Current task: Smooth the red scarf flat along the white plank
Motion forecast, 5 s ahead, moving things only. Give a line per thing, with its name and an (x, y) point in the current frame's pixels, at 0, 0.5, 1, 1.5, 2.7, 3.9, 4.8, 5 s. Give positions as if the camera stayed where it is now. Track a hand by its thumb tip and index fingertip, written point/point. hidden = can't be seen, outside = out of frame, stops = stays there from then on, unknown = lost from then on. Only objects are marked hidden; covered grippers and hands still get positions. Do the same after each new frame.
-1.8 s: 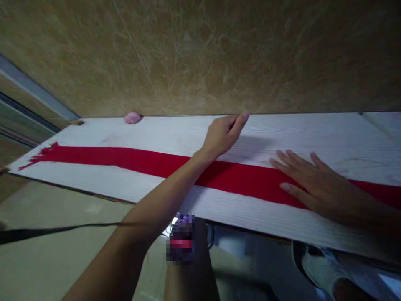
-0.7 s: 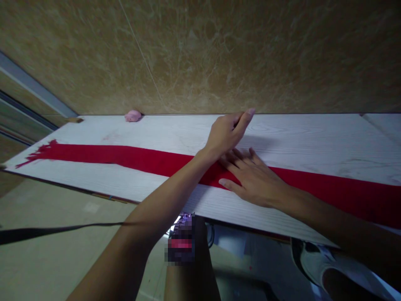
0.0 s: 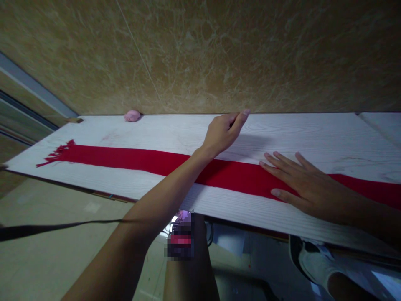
red fringed scarf: (229, 175) (231, 174) (220, 173) (219, 173) (213, 173) (214, 174) (217, 174) (217, 173)
right hand: (272, 192)/(257, 165) (279, 187)/(264, 160) (239, 190)/(231, 165) (232, 177)/(227, 156) (222, 182)/(218, 160) (226, 185)/(220, 163) (231, 184)/(225, 163) (233, 181)/(225, 159)

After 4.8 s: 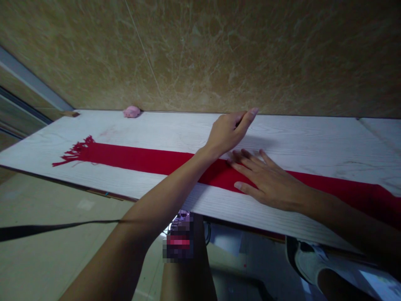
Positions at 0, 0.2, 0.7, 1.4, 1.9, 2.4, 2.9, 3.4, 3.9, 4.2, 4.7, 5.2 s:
red fringed scarf: (219, 174) (219, 174) (217, 174) (221, 174) (221, 174) (226, 175) (236, 177) (221, 174) stops
right hand: (234, 185)/(227, 163) (236, 182)/(227, 159) (235, 187)/(226, 164) (237, 183)/(229, 162) (236, 184)/(229, 163) (252, 188)/(240, 164) (285, 188)/(272, 163) (237, 186)/(226, 159) (233, 188)/(224, 164) stops

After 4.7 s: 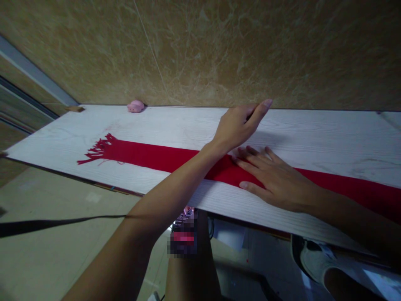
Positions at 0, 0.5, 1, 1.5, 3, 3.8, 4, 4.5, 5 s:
red fringed scarf: (224, 171) (225, 170) (224, 171) (225, 171) (234, 171) (247, 174) (240, 173) (238, 172) (259, 177)
left hand: (274, 99)/(253, 128) (273, 100)/(254, 128) (271, 100)/(253, 128) (272, 101)/(257, 127) (271, 101)/(255, 128) (275, 98)/(248, 125) (273, 96)/(247, 123) (272, 100)/(248, 125) (267, 151)/(258, 152)
right hand: (240, 182)/(232, 158) (239, 183)/(231, 160) (240, 183)/(231, 159) (240, 183)/(231, 160) (261, 188)/(247, 163) (271, 171)/(256, 146) (255, 175)/(245, 146) (256, 174)/(242, 153) (280, 152)/(266, 151)

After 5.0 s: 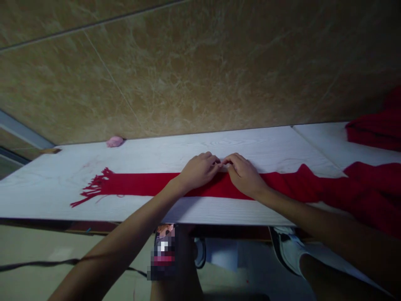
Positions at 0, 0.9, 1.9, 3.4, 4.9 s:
red fringed scarf: (219, 186) (220, 190) (210, 186) (183, 187) (181, 187)
left hand: (220, 165)/(218, 166) (226, 177)/(211, 181) (172, 171)/(159, 180) (162, 172)/(152, 178) (167, 199)/(171, 192)
right hand: (229, 165)/(221, 165) (219, 167)/(224, 176) (223, 167)/(228, 171) unknown

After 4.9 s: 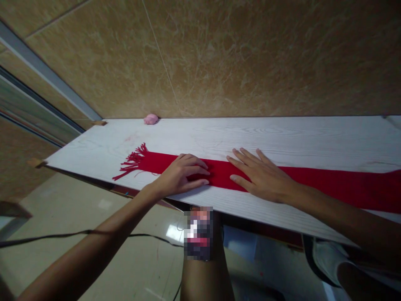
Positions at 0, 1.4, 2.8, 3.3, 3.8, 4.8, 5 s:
red fringed scarf: (221, 174) (225, 174) (236, 175) (235, 176) (228, 176) (212, 174) (212, 174)
left hand: (208, 184)/(210, 177) (216, 186)/(216, 185) (217, 185)/(230, 167) (215, 186)/(230, 181) (217, 174)/(225, 159) (190, 167)/(195, 151) (191, 174)/(196, 156)
right hand: (230, 178)/(226, 158) (231, 177)/(226, 157) (246, 187)/(247, 188) (245, 189)/(243, 191) (239, 172)/(226, 162) (224, 185)/(218, 163) (223, 187)/(218, 163)

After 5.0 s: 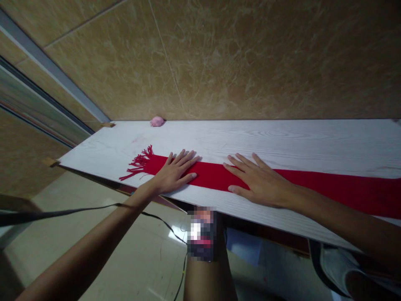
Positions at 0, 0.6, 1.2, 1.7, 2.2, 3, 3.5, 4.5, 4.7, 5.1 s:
red fringed scarf: (216, 176) (208, 174) (205, 175) (207, 177) (196, 173) stops
left hand: (195, 176)/(201, 158) (201, 188)/(204, 184) (200, 188)/(202, 187) (203, 179)/(205, 158) (175, 166)/(179, 154) (155, 181)/(160, 179) (131, 174)/(135, 173) (176, 159)/(174, 149) stops
right hand: (227, 190)/(222, 166) (205, 183)/(201, 165) (203, 186)/(200, 166) stops

